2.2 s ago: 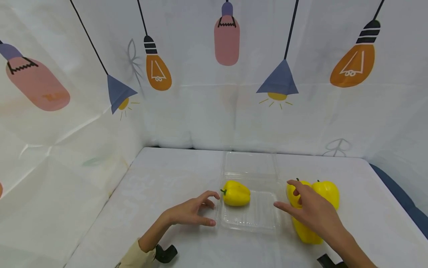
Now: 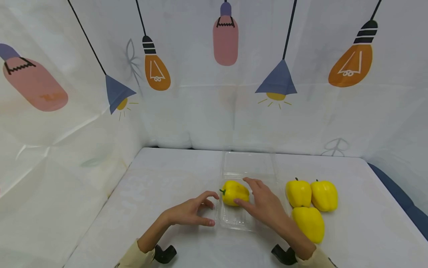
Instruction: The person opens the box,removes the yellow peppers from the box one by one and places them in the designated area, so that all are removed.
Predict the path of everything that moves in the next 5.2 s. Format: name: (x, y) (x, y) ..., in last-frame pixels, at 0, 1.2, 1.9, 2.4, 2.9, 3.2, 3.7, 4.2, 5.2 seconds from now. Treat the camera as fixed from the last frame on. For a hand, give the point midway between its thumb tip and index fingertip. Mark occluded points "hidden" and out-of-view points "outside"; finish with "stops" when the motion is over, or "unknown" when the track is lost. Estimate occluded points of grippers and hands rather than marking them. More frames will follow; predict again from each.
yellow bell pepper: (235, 194) (235, 193) (235, 196) (238, 196) (241, 194) (244, 194) (252, 194) (262, 192) (286, 193)
right hand: (240, 192) (234, 197) (234, 199) (237, 198) (240, 195) (243, 195) (250, 194) (260, 193) (288, 192)

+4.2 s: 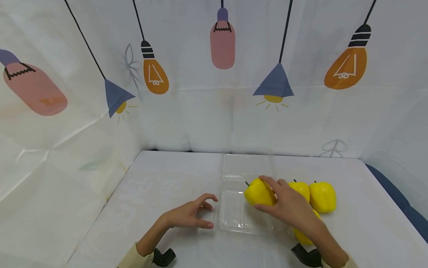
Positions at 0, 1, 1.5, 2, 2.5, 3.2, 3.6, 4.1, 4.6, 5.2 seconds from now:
yellow bell pepper: (260, 194) (284, 195) (296, 195) (311, 197) (321, 202) (334, 210) (338, 216) (343, 221) (342, 225) (340, 229)
right hand: (258, 194) (285, 194) (299, 195) (313, 197) (325, 199) (339, 206) (343, 213) (348, 220) (347, 224) (346, 231)

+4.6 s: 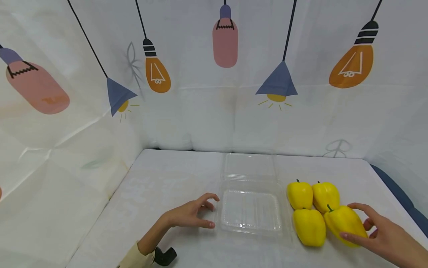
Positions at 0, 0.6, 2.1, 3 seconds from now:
yellow bell pepper: (346, 226) (344, 231) (338, 231) (339, 231)

